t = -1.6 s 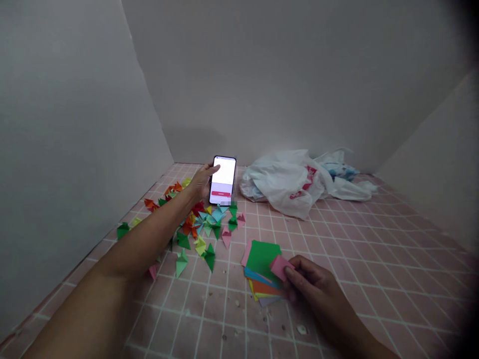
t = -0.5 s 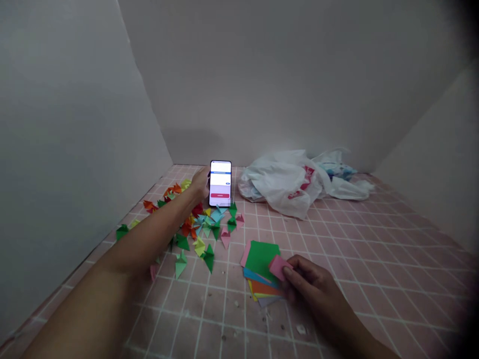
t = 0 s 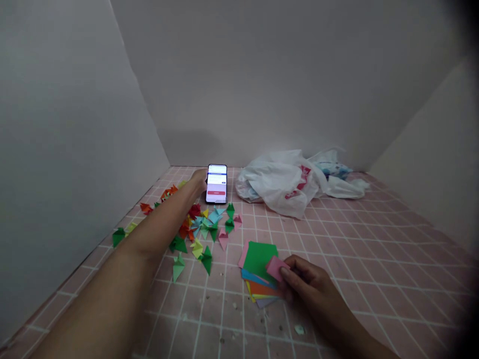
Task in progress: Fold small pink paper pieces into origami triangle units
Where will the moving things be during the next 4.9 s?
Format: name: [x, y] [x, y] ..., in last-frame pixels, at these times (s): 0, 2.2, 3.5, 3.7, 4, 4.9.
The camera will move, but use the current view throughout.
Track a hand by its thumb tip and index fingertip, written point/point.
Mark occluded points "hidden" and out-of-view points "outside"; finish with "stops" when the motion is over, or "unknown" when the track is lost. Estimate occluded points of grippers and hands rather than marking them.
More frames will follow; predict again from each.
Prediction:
small folded pink paper: [276, 268] [277, 267] [273, 286] [271, 288] [269, 289] [269, 291]
left hand: [216, 169]/[215, 168] [215, 178]/[210, 169] [274, 297]/[267, 301] [275, 298]/[267, 298] [272, 296]/[264, 301] [270, 291]/[261, 299]
right hand: [276, 264]/[283, 283] [280, 264]/[282, 279] [274, 296]/[276, 296] [272, 298]/[276, 303] [270, 301]/[279, 310] [275, 293]/[282, 305]

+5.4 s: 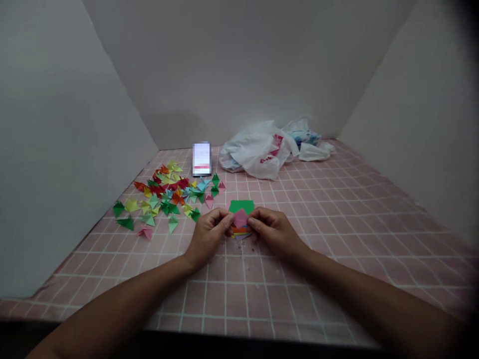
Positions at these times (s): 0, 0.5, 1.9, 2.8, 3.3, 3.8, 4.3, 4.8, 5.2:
small folded pink paper: [240, 218] [241, 220] [242, 222] [242, 228] stops
left hand: [235, 216]/[233, 224] [240, 223]/[234, 223] [243, 225]/[239, 224] [241, 225]/[237, 220] [240, 227]/[237, 224] [237, 226]/[235, 224] [238, 225]/[237, 223] stops
right hand: [247, 220]/[250, 228] [243, 225]/[248, 228] [246, 224]/[250, 224] [244, 225]/[250, 227] [244, 228]/[248, 225] [244, 230]/[247, 228] [245, 230]/[245, 229] [245, 227]/[247, 224] [242, 226]/[247, 233]

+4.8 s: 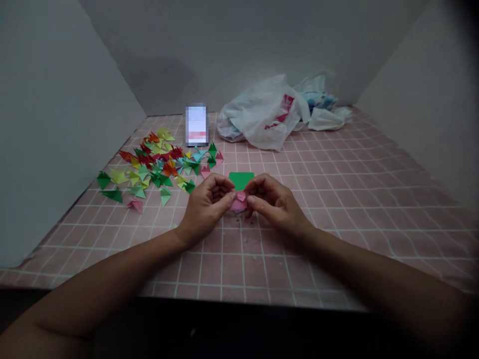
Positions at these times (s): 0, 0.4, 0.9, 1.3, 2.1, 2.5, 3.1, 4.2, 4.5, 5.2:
left hand: [239, 195]/[231, 190] [236, 192]/[233, 185] [236, 190]/[234, 190] [238, 193]/[236, 197] [239, 191]/[235, 200] [239, 190]/[235, 197] [241, 191]/[236, 197] [242, 199]/[233, 191] [240, 198]/[235, 195] [241, 195]/[231, 191]
right hand: [244, 198]/[246, 195] [241, 197]/[246, 205] [242, 194]/[248, 202] [242, 197]/[247, 203] [242, 195]/[248, 206] [243, 193]/[248, 206] [243, 195]/[249, 195] [246, 199]/[241, 202] [245, 199]/[240, 202] [241, 200]/[246, 193]

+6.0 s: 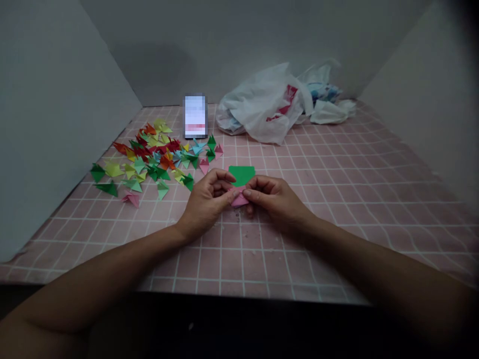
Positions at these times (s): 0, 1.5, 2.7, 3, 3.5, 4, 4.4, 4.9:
small folded pink paper: [239, 197] [238, 195] [238, 186] [240, 187] [241, 188] [241, 187] [241, 188] [242, 193]
left hand: [243, 192]/[233, 183] [239, 183]/[234, 195] [245, 195]/[240, 196] [247, 196]/[242, 196] [245, 192]/[236, 196] [246, 195]/[236, 185] stops
right hand: [240, 191]/[248, 197] [240, 191]/[247, 197] [241, 191]/[248, 196] [242, 189]/[251, 194] [243, 188]/[250, 195] [243, 188]/[252, 195] [242, 190]/[251, 196] [241, 190]/[247, 186]

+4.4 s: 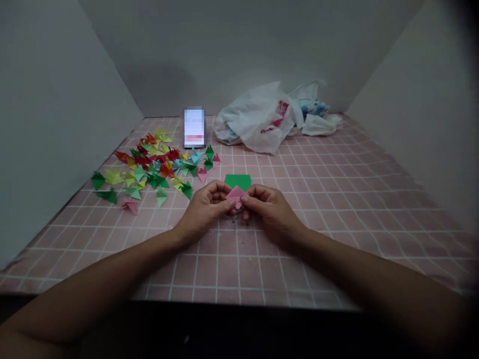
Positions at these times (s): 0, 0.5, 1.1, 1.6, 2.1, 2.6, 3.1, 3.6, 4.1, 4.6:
right hand: [238, 198]/[246, 204] [237, 198]/[243, 194] [241, 200]/[242, 196] [242, 202]/[242, 200] [241, 201]/[242, 200] [239, 198]/[246, 193] [240, 198]/[243, 197] [241, 198]/[240, 197] stops

